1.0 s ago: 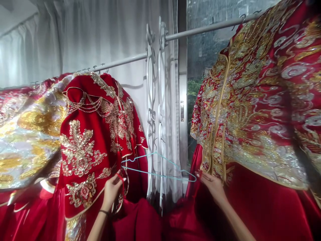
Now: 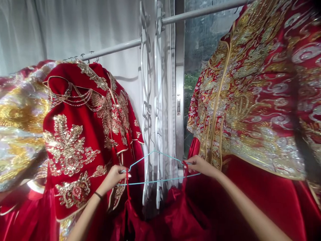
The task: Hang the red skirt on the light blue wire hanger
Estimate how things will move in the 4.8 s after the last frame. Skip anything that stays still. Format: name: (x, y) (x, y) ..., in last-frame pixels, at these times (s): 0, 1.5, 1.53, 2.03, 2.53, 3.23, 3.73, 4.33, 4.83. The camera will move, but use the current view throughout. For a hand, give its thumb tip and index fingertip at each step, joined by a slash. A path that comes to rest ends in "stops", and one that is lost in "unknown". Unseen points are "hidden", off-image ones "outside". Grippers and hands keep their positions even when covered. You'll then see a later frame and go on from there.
red skirt with straps: (158, 224) outside outside (146, 236) (154, 232) (162, 228) (169, 230) (166, 225) (159, 231)
left hand: (131, 174)/(128, 179) (109, 220)/outside (109, 217)/(110, 235) (130, 182)/(125, 188) (153, 182)/(154, 180) (145, 183)/(149, 182) (146, 184)/(149, 183) (149, 187)/(154, 186) (145, 188)/(149, 186)
right hand: (184, 167)/(188, 172) (129, 178)/(129, 176) (129, 178)/(129, 176) (135, 178)/(130, 166) unknown

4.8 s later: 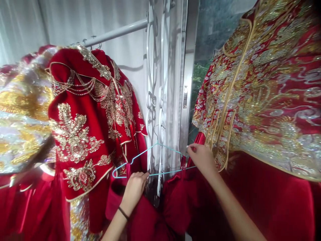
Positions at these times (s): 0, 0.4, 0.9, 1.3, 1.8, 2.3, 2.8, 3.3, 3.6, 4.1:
red skirt with straps: (158, 216) (159, 216) (159, 214) (156, 210) (155, 219) (162, 209) (154, 196) (165, 199) (164, 206) (159, 209)
left hand: (146, 177)/(150, 175) (145, 179)/(150, 174) (119, 176)/(114, 185) (115, 174)/(112, 177) (127, 156)/(124, 160) (167, 166)/(166, 166) (182, 162)/(182, 164) (168, 164)/(169, 162) (127, 158)/(120, 153) (126, 164)/(123, 161)
right hand: (189, 148)/(188, 148) (187, 161)/(182, 155) (131, 165)/(128, 161) (130, 162)/(129, 162) (130, 161)/(128, 163) (196, 165)/(199, 164) (200, 155)/(196, 157) (187, 162)/(186, 156) (187, 154)/(188, 149) (184, 161)/(186, 154)

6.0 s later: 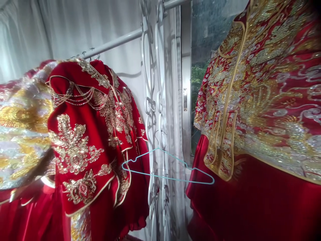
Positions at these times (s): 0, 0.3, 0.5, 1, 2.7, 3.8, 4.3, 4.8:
red skirt with straps: hidden outside (166, 229) (161, 227) outside outside (170, 224) (169, 226)

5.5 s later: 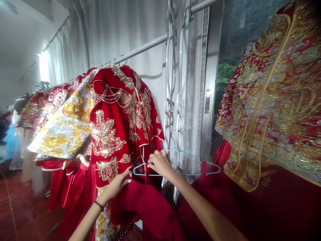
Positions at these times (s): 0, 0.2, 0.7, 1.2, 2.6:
red skirt with straps: (173, 214) (174, 215) (170, 204) (180, 208) (172, 205)
left hand: (131, 178)/(133, 178) (134, 167)/(135, 168) (147, 165)/(149, 158) (197, 171)/(197, 170) (206, 171)/(208, 175)
right hand: (147, 164)/(148, 165) (146, 166)/(147, 167) (153, 165)/(149, 161) (221, 180)/(220, 178) (207, 165)/(202, 163)

